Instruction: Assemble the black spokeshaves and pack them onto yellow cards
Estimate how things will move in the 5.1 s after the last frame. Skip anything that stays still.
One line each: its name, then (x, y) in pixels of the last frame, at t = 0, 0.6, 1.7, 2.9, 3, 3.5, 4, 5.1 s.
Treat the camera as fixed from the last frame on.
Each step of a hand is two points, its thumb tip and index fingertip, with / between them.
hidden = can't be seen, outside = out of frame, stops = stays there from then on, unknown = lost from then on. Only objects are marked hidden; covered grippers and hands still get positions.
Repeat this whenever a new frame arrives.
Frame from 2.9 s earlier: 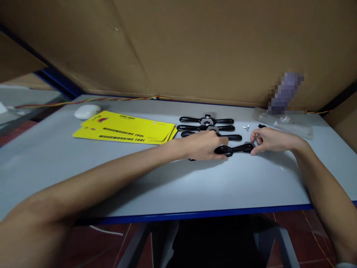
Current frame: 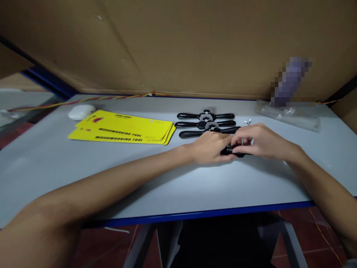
small silver screws: (248, 121) (248, 121) (248, 123) (236, 148) stops
right hand: (236, 148)/(236, 149) (232, 150)/(251, 144) (251, 126)/(243, 127) (240, 150)/(234, 151) (240, 150)/(234, 151) (241, 148)/(235, 151) (243, 149)/(241, 154) (239, 151)/(234, 153)

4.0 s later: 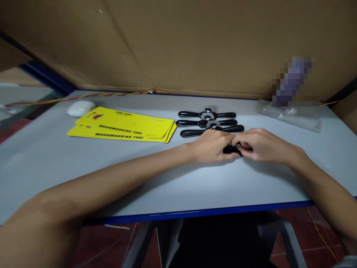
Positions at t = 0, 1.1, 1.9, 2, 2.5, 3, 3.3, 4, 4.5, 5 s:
right hand: (244, 149)/(242, 153) (240, 150)/(235, 152) (241, 150)/(251, 154) (244, 151)/(250, 156) (239, 147)/(248, 151) (239, 148)/(241, 149) (244, 150)/(252, 154) (246, 150)/(248, 152) (241, 150)/(241, 149) (242, 150)/(250, 156)

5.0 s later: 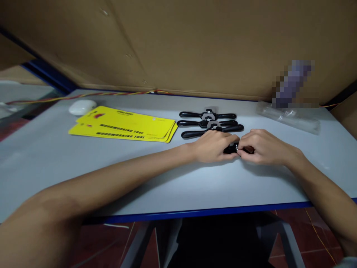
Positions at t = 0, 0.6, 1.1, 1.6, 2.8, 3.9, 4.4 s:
right hand: (242, 151)/(250, 157) (242, 151)/(250, 157) (239, 149)/(244, 151) (237, 147)/(247, 153) (245, 150)/(235, 153) (238, 146)/(251, 150) (238, 147)/(248, 152)

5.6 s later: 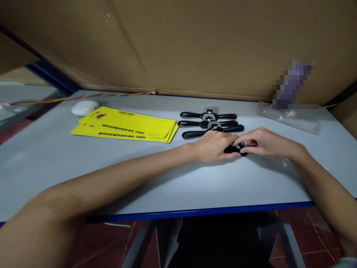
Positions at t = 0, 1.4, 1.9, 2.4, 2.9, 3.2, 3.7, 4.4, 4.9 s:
clear plastic blister shell: hidden hidden hidden hidden hidden hidden hidden (285, 116) (277, 110)
left hand: (238, 154)/(232, 147) (238, 152)/(233, 145) (238, 152)/(233, 145) (237, 153)/(233, 145) (235, 151)/(233, 144) (238, 153)/(233, 144) (237, 153)/(234, 143) (237, 147)/(234, 140) (234, 140)/(238, 138)
right hand: (241, 151)/(233, 149) (238, 151)/(236, 147) (238, 151)/(235, 147) (236, 151)/(237, 147) (237, 149)/(239, 149) (240, 149)/(236, 147) (238, 150)/(241, 147) (272, 112)/(271, 104) (272, 110)/(276, 103)

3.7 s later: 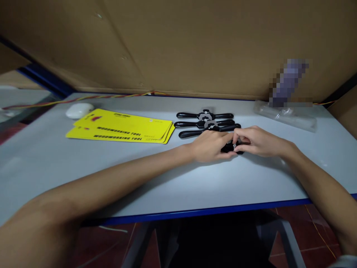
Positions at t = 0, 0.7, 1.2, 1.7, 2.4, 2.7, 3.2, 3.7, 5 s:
black spokeshave: (232, 148) (233, 147) (234, 149) (238, 151) (242, 154) (245, 152) (239, 150) (239, 148) (231, 141)
clear plastic blister shell: hidden (282, 114) (274, 108) (242, 140) (241, 153) (242, 148) (239, 149) (239, 149) (228, 144)
left hand: (235, 152)/(232, 142) (234, 147)/(232, 139) (231, 140)/(235, 137) (237, 194)/(232, 193) (231, 180)/(239, 159) (236, 183)/(239, 159) (232, 173)/(236, 149) (212, 153)/(228, 145) (193, 125)/(189, 117)
right hand: (235, 149)/(239, 146) (269, 110)/(268, 103) (269, 108)/(273, 101) (233, 145)/(234, 136) (243, 157)/(235, 155) (252, 158)/(233, 137) (244, 157)/(236, 136) (249, 151)/(238, 137) (250, 137)/(253, 137)

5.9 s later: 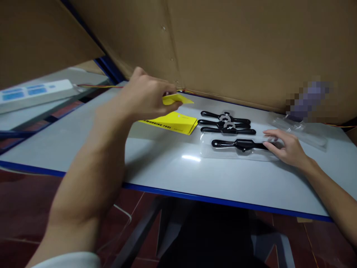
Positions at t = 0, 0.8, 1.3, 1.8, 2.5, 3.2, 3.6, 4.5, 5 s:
black spokeshave: (244, 144) (244, 141) (248, 141) (250, 142) (251, 142) (246, 149) (241, 152) (243, 161) (241, 147)
clear plastic blister shell: (241, 147) (242, 145) (244, 144) (246, 145) (247, 146) (245, 153) (241, 157) (243, 164) (241, 149)
yellow card with white back: (159, 100) (179, 125) (168, 128) (175, 136) (178, 137) (188, 151) (191, 153) (200, 154) (219, 148)
left hand: (182, 102)/(169, 102) (219, 138)/(218, 120) (213, 128)/(211, 117) (217, 138)/(216, 128) (220, 141)/(220, 128) (233, 155)/(237, 140) (235, 158)/(241, 143) (261, 160)/(270, 137) (230, 131)/(234, 123)
right hand: (265, 142)/(262, 135) (259, 156)/(258, 132) (260, 155)/(253, 134) (258, 155)/(256, 132) (259, 156)/(257, 135) (256, 160)/(252, 136) (250, 165)/(246, 139) (229, 167)/(227, 147) (242, 162)/(244, 129)

